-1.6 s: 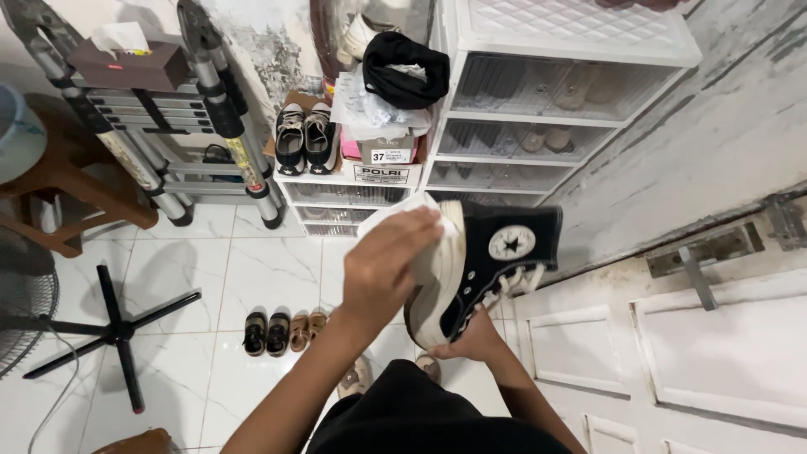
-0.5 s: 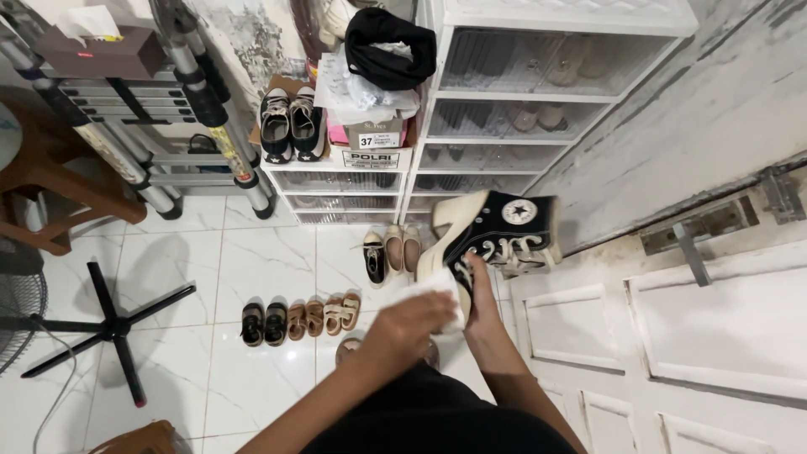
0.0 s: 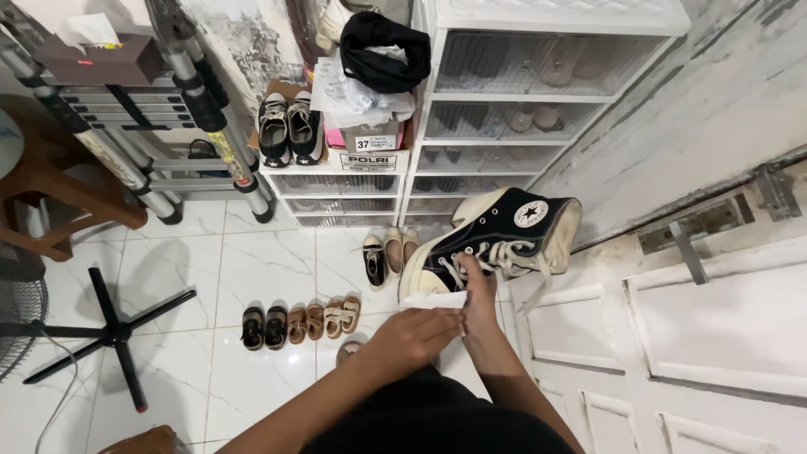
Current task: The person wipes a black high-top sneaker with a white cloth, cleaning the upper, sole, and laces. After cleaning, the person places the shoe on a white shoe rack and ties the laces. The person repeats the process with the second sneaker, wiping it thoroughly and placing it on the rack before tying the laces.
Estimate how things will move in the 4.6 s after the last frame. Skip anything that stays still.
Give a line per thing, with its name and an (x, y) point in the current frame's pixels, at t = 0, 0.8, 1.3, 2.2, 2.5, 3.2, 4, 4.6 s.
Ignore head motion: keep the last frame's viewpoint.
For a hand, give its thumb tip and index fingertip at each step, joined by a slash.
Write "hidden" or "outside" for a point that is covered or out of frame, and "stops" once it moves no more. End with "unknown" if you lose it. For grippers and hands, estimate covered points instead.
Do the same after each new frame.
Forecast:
black high-top heeled sneaker: (489, 240) (495, 245) (490, 245) (494, 238) (492, 236) (488, 240) (492, 234) (416, 278)
white wiping cloth: (434, 303) (409, 265) (411, 265) (419, 289) (428, 276) hidden hidden hidden
left hand: (456, 330)/(461, 329) (420, 294)/(442, 281) (427, 290)/(440, 276) (441, 313)/(455, 305) (446, 314)/(454, 303) (393, 276)/(416, 257) (444, 325)/(427, 254) (412, 299)/(392, 241)
right hand: (456, 253)/(446, 289) (465, 256)/(483, 246) (464, 254)/(482, 248) (461, 251)/(471, 251) (464, 254)/(472, 254) (457, 256)/(470, 249) (481, 241)/(477, 238) (441, 302)/(437, 242)

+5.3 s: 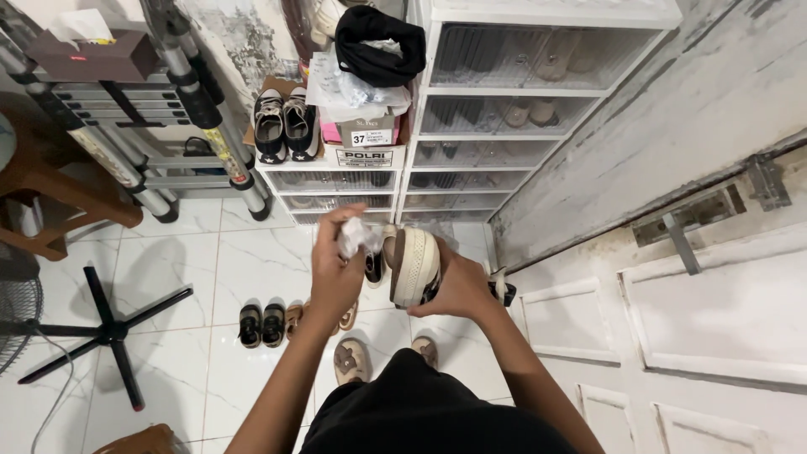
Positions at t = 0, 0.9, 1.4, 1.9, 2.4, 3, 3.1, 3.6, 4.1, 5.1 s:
black high-top heeled sneaker: (421, 269) (431, 305) (426, 279) (415, 279) (417, 286) (433, 270) (432, 267) (431, 274) (424, 273) (416, 276)
white wiping cloth: (358, 236) (408, 267) (403, 262) (398, 257) (390, 250) (424, 280) (426, 287) (399, 275) (400, 250) (382, 291)
left hand: (361, 243)/(360, 215) (415, 273)/(423, 270) (436, 311)/(422, 251) (425, 306)/(414, 252) (400, 235)/(396, 236) (432, 297)/(425, 305) (438, 306)/(432, 312) (401, 249)/(411, 235) (413, 272)/(420, 268) (402, 281)/(408, 281)
right hand: (404, 318)/(426, 238) (429, 278)/(429, 253) (440, 260)/(432, 246) (398, 326)/(409, 265) (407, 333)/(420, 267) (421, 328)/(429, 263) (423, 327)/(434, 261) (418, 320)/(438, 254) (417, 295)/(423, 243) (396, 292)/(414, 249)

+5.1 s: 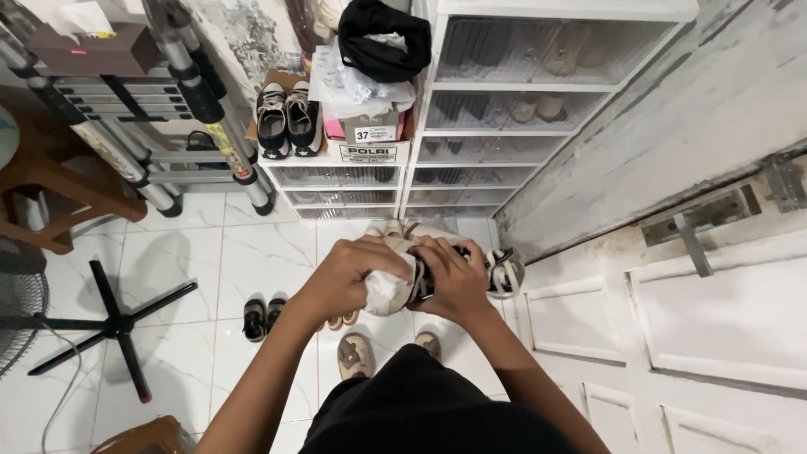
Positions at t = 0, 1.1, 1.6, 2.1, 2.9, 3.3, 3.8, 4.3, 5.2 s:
black high-top heeled sneaker: (417, 275) (418, 291) (420, 280) (418, 308) (416, 308) (450, 251) (424, 253) (475, 209) outside
white wiping cloth: (383, 290) (381, 289) (391, 347) (391, 267) (401, 268) (395, 301) (361, 227) (420, 124) outside
left hand: (403, 280)/(410, 280) (411, 289)/(415, 285) (430, 347)/(428, 344) (412, 269)/(418, 270) (394, 275)/(415, 266) (382, 306)/(415, 295) (419, 296)/(389, 225) (393, 131)/(418, 142) outside
right hand: (397, 291)/(415, 248) (404, 312)/(417, 260) (411, 309)/(423, 258) (406, 324)/(422, 268) (404, 324)/(419, 275) (431, 296)/(476, 234) (420, 300)/(434, 225) (484, 267)/(548, 233) outside

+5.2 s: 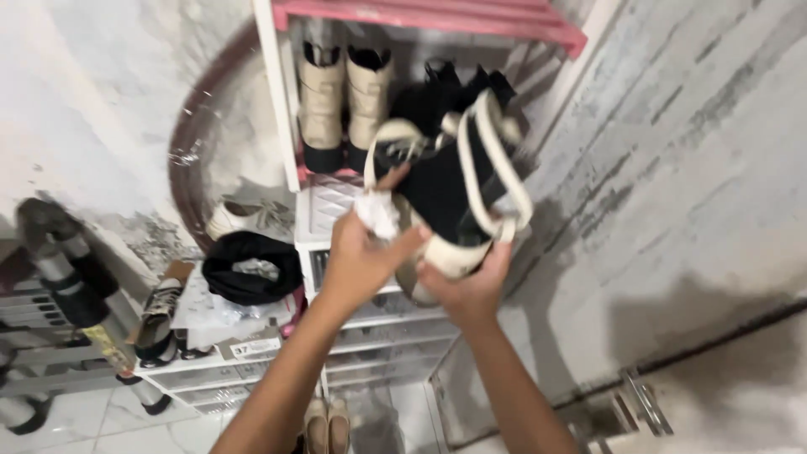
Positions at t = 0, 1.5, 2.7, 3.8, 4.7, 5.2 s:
black high-top heeled sneaker: (444, 192) outside outside (416, 232) (436, 217) (434, 209)
white wiping cloth: (377, 213) outside (309, 11) (326, 252) (391, 215) (399, 152)
left hand: (425, 230)/(403, 167) (353, 17)/outside (355, 34)/outside (370, 266)/(333, 235) (425, 224)/(417, 207) (436, 168)/(433, 163)
right hand: (424, 263)/(483, 217) outside (361, 2)/outside (475, 263)/(479, 217) (460, 233)/(462, 227) (479, 116)/(470, 110)

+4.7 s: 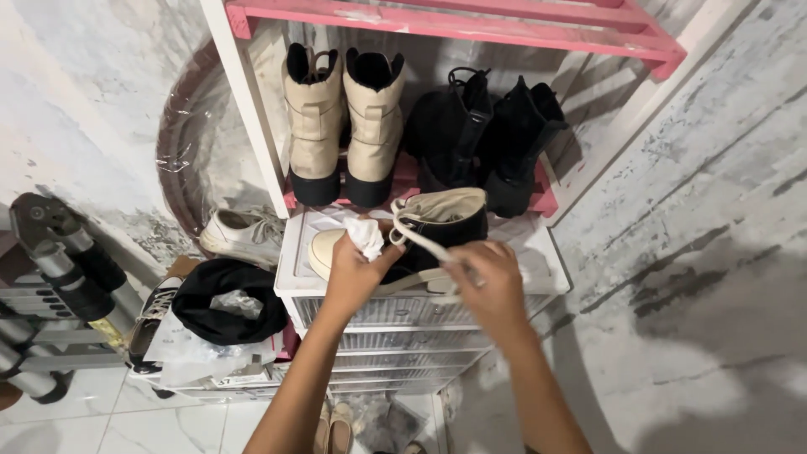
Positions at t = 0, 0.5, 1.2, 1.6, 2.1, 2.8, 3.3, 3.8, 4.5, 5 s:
black high-top heeled sneaker: (416, 245) (401, 256) (401, 256) (401, 256) (398, 249) (395, 252) (394, 258) (393, 255) stops
white wiping cloth: (364, 236) (367, 173) (389, 127) (367, 131) (358, 99) (331, 85) (347, 76) (417, 153) (411, 138) (361, 154)
left hand: (405, 249)/(397, 228) (413, 194)/(409, 189) (410, 173)/(415, 172) (406, 167)/(410, 156) (378, 137)/(377, 142) (366, 117)/(370, 122) (376, 105)/(388, 113) (413, 187)/(415, 187) (401, 173)/(409, 136) (347, 185)/(359, 162)
right hand: (443, 265)/(446, 259) (465, 143)/(453, 135) (433, 150)/(424, 112) (385, 144)/(389, 110) (443, 189)/(446, 201) (423, 175)/(407, 183) (407, 214)/(402, 131) (404, 216)/(431, 108) (397, 206)/(400, 129) (413, 188)/(407, 169)

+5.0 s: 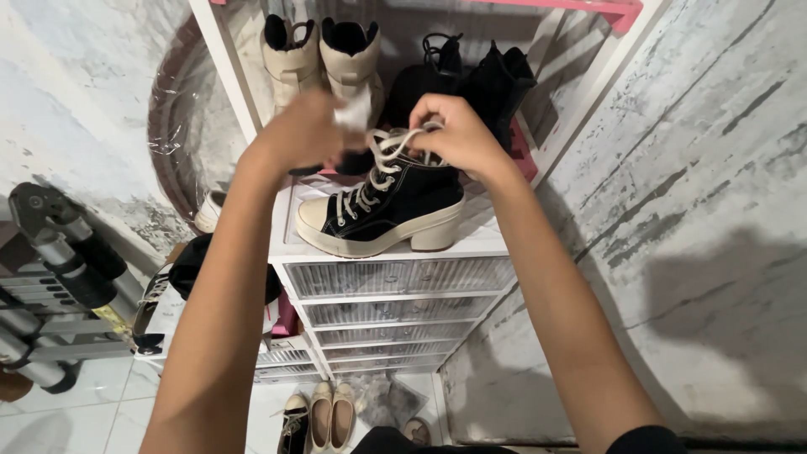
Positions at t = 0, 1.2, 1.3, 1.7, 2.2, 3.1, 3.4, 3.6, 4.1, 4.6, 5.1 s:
white wiping cloth: (354, 111) (393, 127) (393, 139) (392, 151) (388, 147) (383, 150) (386, 151) (388, 150) (385, 149) (378, 147) (385, 147)
left hand: (341, 142)/(353, 121) (385, 152)/(384, 134) (385, 160)/(386, 149) (386, 166)/(395, 155) (390, 158)/(388, 153) (357, 157)/(398, 145) (386, 162)/(388, 156) (385, 164)/(389, 157) (386, 162)/(389, 154) (378, 162)/(383, 154) (375, 155)/(390, 150)
right hand: (408, 146)/(401, 127) (420, 149)/(410, 144) (420, 154)/(409, 155) (441, 169)/(435, 172) (405, 156)/(393, 132) (435, 139)/(393, 112) (395, 135)/(393, 125) (403, 140)/(398, 130) (409, 135)/(401, 116) (451, 167)/(448, 166) (422, 144)/(415, 134)

